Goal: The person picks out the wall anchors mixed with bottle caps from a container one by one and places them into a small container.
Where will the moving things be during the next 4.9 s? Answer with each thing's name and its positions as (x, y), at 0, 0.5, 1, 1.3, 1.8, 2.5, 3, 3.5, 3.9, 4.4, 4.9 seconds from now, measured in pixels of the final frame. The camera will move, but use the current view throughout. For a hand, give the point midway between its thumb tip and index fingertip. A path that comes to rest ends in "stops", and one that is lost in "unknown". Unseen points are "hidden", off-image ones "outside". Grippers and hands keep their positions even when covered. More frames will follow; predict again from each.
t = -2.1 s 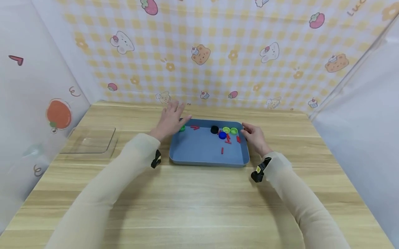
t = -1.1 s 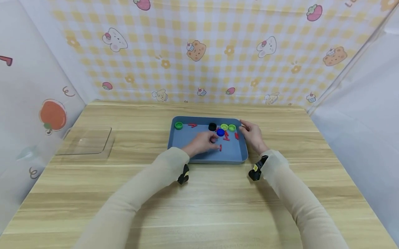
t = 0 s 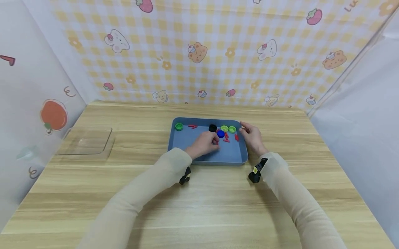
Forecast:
red plastic wall anchor: (217, 142) (188, 126) (134, 120) (110, 125) (95, 132) (105, 145) stops
left hand: (217, 145) (187, 128) (133, 121) (110, 124) (95, 134) (110, 123) (174, 125) (201, 127) (214, 129) (225, 136) (228, 138)

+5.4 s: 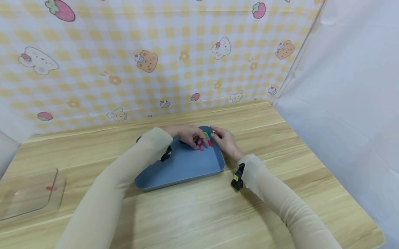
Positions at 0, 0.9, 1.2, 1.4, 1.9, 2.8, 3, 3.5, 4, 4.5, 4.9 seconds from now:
red plastic wall anchor: (201, 149) (201, 149) (201, 149) (200, 149) (200, 148) (202, 135) (198, 130) (174, 127) (143, 128) (94, 137) (51, 152)
left hand: (200, 149) (200, 150) (200, 151) (200, 150) (199, 151) (199, 137) (195, 132) (172, 129) (137, 130) (90, 140) (45, 154)

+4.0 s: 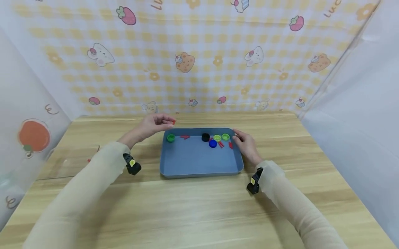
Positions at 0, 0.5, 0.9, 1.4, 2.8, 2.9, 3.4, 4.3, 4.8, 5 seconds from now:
red plastic wall anchor: (174, 122) (134, 125) (100, 132) (72, 144) hidden hidden hidden (97, 162) stops
left hand: (170, 124) (131, 127) (97, 134) (69, 147) (134, 134) (140, 134) (159, 136) (179, 138) stops

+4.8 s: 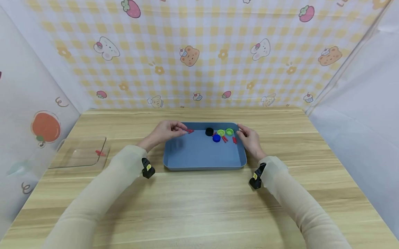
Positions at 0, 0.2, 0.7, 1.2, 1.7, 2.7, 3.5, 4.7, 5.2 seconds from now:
left hand: (183, 132) (183, 131) (184, 131) (184, 128) (185, 130) (188, 136) (192, 136) (188, 131) (187, 131)

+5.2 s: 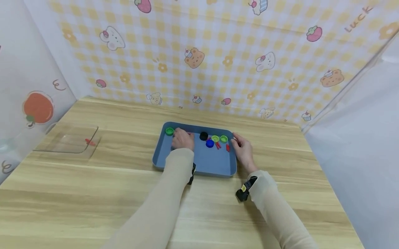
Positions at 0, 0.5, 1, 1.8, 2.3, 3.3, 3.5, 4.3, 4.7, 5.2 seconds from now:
red plastic wall anchor: (190, 133) (190, 133) (190, 133) (190, 133) (190, 133) (188, 133) (188, 133) (189, 127) (184, 124) (173, 120)
left hand: (183, 132) (184, 132) (185, 132) (185, 134) (185, 133) (188, 134) (189, 133) (190, 128) (187, 125) (175, 120)

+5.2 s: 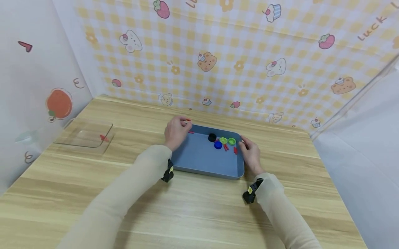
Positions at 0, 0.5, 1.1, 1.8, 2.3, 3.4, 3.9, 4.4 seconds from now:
red plastic wall anchor: (187, 120) (164, 115) (130, 113) (86, 119) (76, 124) (83, 149) stops
left hand: (187, 121) (163, 116) (128, 114) (83, 120) (72, 124) (140, 112) (176, 120) (188, 129)

